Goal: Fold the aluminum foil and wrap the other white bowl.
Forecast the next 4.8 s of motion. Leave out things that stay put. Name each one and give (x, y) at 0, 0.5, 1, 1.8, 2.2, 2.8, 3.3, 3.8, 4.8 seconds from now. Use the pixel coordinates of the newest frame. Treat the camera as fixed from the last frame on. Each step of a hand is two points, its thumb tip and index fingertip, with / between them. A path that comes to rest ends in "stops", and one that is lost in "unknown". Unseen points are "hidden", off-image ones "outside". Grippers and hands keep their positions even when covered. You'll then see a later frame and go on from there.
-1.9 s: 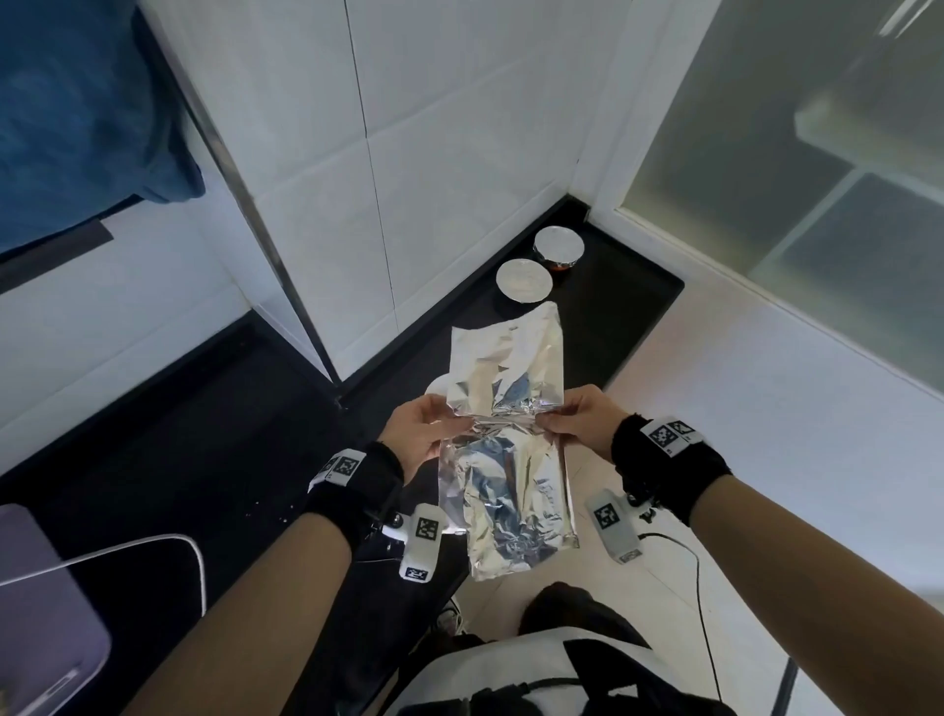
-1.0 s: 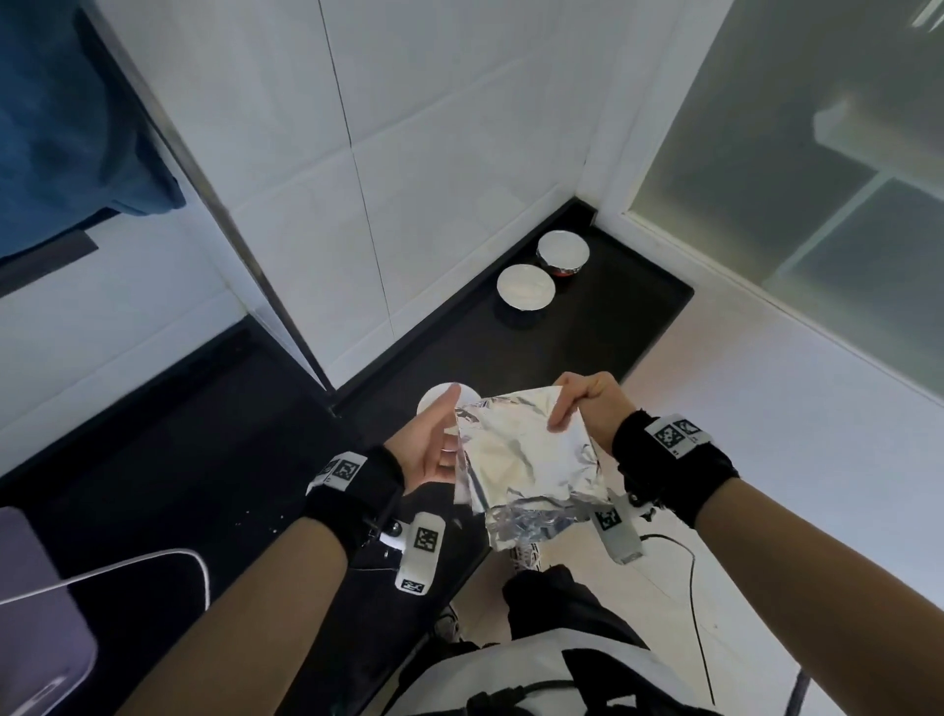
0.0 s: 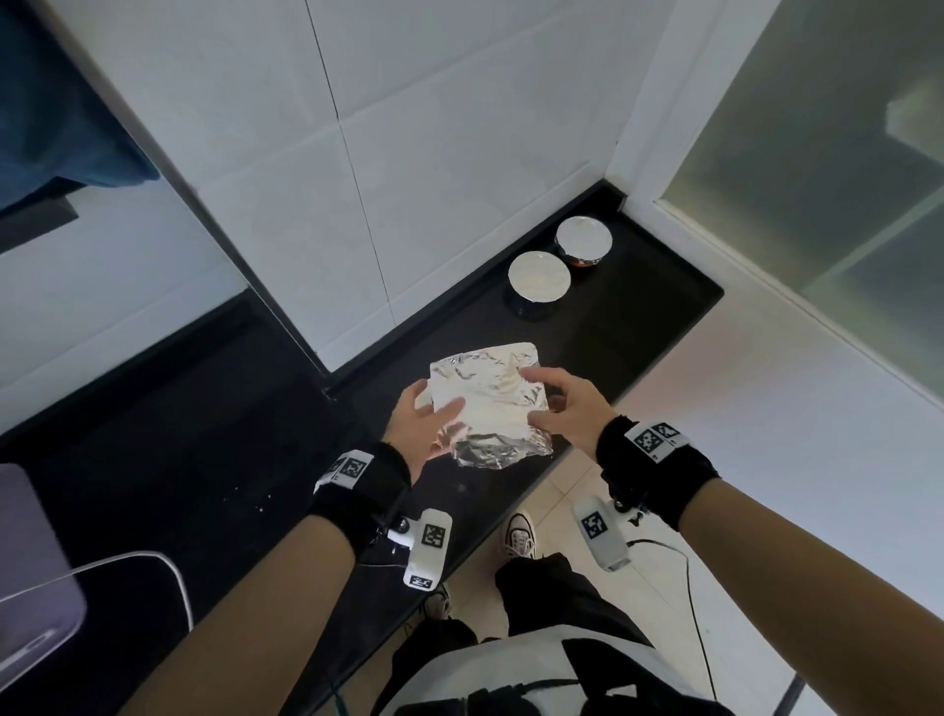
aluminum foil sheet: (490, 404) (508, 435) (496, 415) (506, 404) (525, 416) (518, 397) (509, 395) (491, 395) (492, 409)
white bowl: (476, 385) (476, 385) hidden hidden hidden (526, 400) (512, 395) (490, 395) (495, 407)
left hand: (463, 405)/(439, 385) (478, 451)/(481, 413) (479, 433)/(463, 382) (504, 424)/(491, 372) (536, 458)/(540, 346) (511, 445)/(513, 351) (498, 442)/(494, 353) (493, 446)/(468, 371) (496, 454)/(467, 373)
right hand: (527, 419)/(519, 375) (550, 463)/(537, 403) (536, 443)/(521, 388) (519, 453)/(519, 363) (519, 450)/(531, 361) (517, 448)/(532, 355) (507, 443)/(511, 357) (482, 418)/(493, 351) (504, 378)/(495, 363)

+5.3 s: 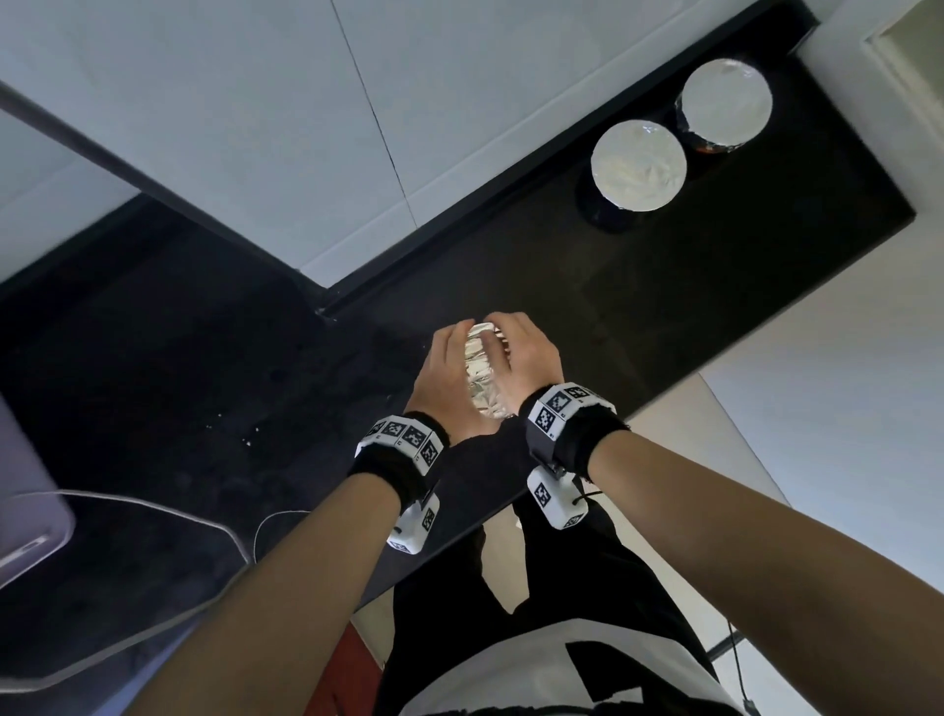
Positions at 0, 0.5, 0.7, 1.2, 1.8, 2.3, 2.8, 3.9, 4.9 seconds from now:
aluminum foil sheet: (484, 373) (503, 376) (495, 423) (492, 398) (493, 367) (551, 284) (578, 232) (561, 176) (556, 296)
white bowl: (485, 375) (488, 384) (490, 388) (493, 398) (494, 369) (551, 286) (578, 234) (563, 182) (583, 289)
left hand: (504, 423)/(472, 324) (481, 337)/(493, 321) (478, 336)/(502, 336) (450, 371)/(446, 344) (441, 323)/(472, 315) (475, 218)/(488, 183) (519, 129)/(554, 132) (490, 139)/(530, 148) (602, 227)/(579, 143)
right hand: (488, 332)/(487, 321) (511, 337)/(506, 329) (522, 343)/(513, 338) (491, 357)/(481, 334) (505, 305)/(485, 311) (633, 229)/(612, 191) (581, 103)/(558, 147) (611, 116)/(618, 21) (610, 149)/(547, 174)

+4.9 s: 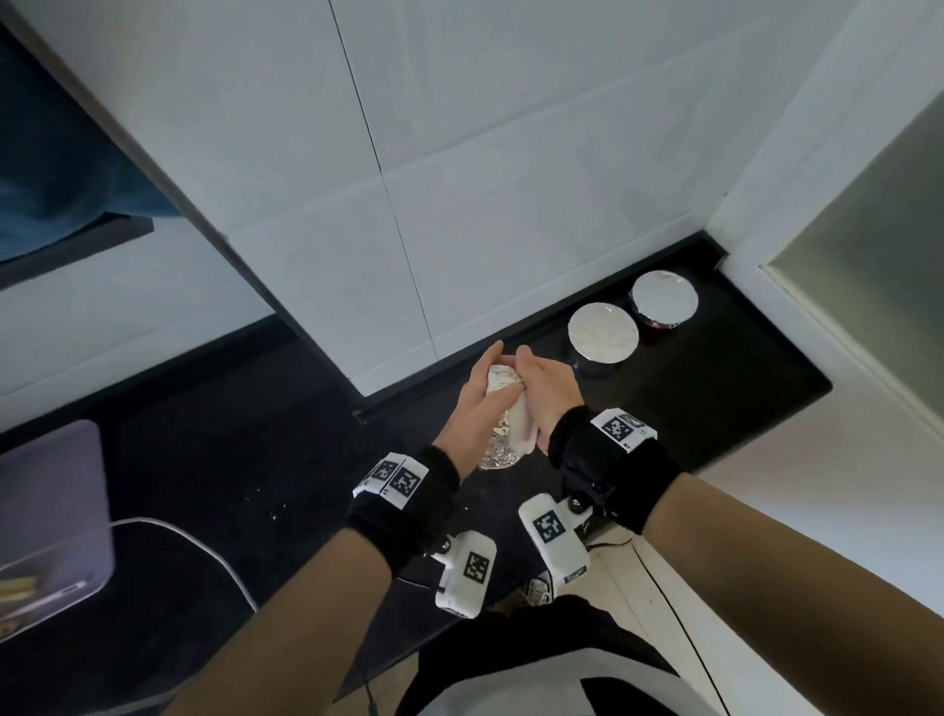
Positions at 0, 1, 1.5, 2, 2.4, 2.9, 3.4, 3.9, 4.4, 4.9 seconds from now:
aluminum foil sheet: (501, 424) (524, 391) (508, 402) (485, 405) (467, 407) (478, 396) (488, 407) (500, 389) (506, 417) (491, 440)
white bowl: (516, 419) (535, 401) (521, 422) (498, 422) (478, 427) (488, 404) (508, 388) (524, 393) (527, 420) (505, 445)
left hand: (519, 384)/(505, 347) (508, 334)/(561, 363) (492, 351)/(540, 366) (470, 344)/(513, 350) (462, 358)/(498, 373) (490, 362)/(486, 360) (483, 353)/(508, 372) (531, 394)/(495, 342) (535, 444)/(517, 366) (515, 447)/(494, 400)
right hand: (520, 349)/(491, 361) (500, 397)/(510, 351) (516, 359)/(506, 347) (476, 355)/(466, 348) (462, 361)/(458, 357) (485, 334)/(471, 339) (502, 343)/(507, 319) (523, 361)/(516, 346) (540, 377)/(491, 395) (511, 396)/(491, 395)

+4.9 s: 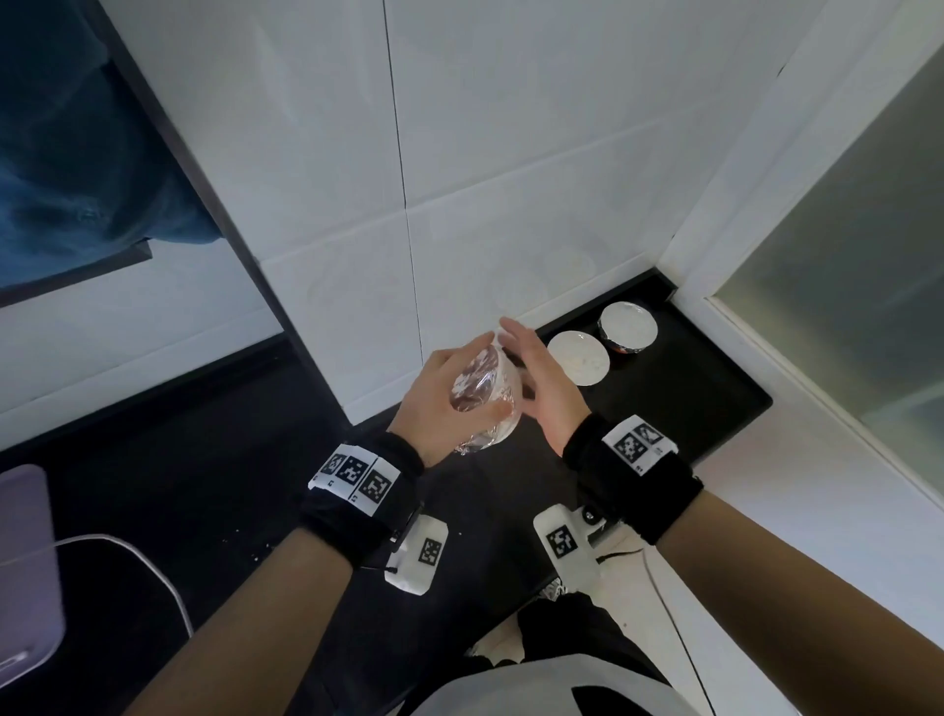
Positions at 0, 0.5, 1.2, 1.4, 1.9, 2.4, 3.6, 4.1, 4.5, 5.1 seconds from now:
aluminum foil sheet: (482, 387) (484, 412) (481, 454) (475, 467) (470, 465) (483, 477) (480, 437) (490, 440) (497, 449) (490, 435)
white bowl: (500, 396) (496, 421) (482, 456) (475, 468) (470, 468) hidden (479, 438) (491, 442) (496, 450) (490, 437)
left hand: (511, 404)/(494, 333) (514, 432)/(501, 397) (478, 492)/(454, 410) (469, 489)/(447, 421) (432, 465)/(444, 425) (474, 400)/(487, 393) (453, 401)/(465, 380) (460, 394)/(470, 376) (494, 402)/(503, 399) (455, 369)/(475, 360)
right hand: (517, 332)/(492, 323) (497, 383)/(474, 380) (498, 446)/(491, 429) (494, 468)/(489, 448) (491, 476)/(504, 452) (502, 401)/(492, 394) (507, 431)/(513, 407) (514, 421)/(519, 394) (514, 413)/(509, 401) (531, 418)/(517, 401)

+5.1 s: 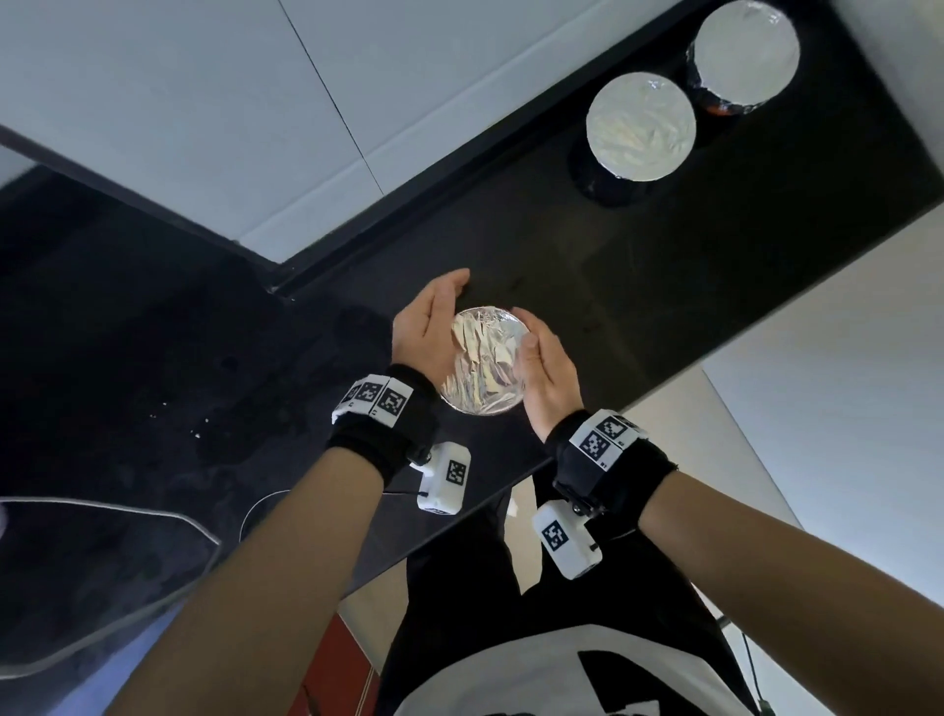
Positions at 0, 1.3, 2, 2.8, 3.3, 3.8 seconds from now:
aluminum foil sheet: (485, 360) (720, 180) (809, 116) (727, 184) (762, 229) outside
white bowl: (485, 362) (719, 185) (807, 120) (725, 188) (760, 232) outside
left hand: (441, 288)/(462, 277) (707, 103)/(714, 71) (792, 23)/(816, 19) (666, 206)/(667, 169) (689, 234)/(698, 191) outside
right hand: (530, 337)/(513, 321) (755, 108)/(737, 79) (888, 44)/(837, 53) (795, 210)/(768, 205) (793, 272)/(788, 251) outside

